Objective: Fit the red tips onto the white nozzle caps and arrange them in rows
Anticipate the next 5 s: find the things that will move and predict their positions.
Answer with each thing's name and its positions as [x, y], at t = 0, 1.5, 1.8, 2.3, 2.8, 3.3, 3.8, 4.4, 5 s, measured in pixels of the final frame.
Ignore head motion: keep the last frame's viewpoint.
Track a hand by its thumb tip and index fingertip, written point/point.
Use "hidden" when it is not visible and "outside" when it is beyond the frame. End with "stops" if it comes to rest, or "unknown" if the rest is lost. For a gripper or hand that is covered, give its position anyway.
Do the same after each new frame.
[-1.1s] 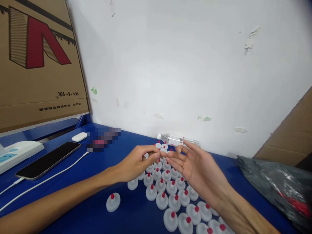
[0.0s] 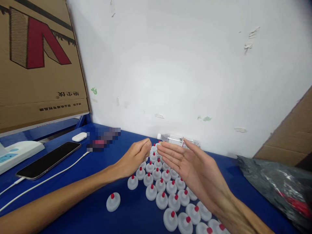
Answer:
left hand: [152, 142]/[146, 154] [140, 146]/[143, 143] [140, 151]/[147, 149] [142, 152]/[148, 149] [141, 152]/[149, 150] [142, 149]/[147, 144] [143, 148]/[147, 145] [143, 147]/[147, 143] [144, 144]/[148, 142]
right hand: [183, 141]/[164, 141] [221, 135]/[226, 149] [212, 147]/[213, 161] [201, 154]/[205, 166] [200, 154]/[205, 165] [200, 153]/[205, 166] [200, 154]/[205, 166] [201, 153]/[206, 165] [212, 158]/[216, 166]

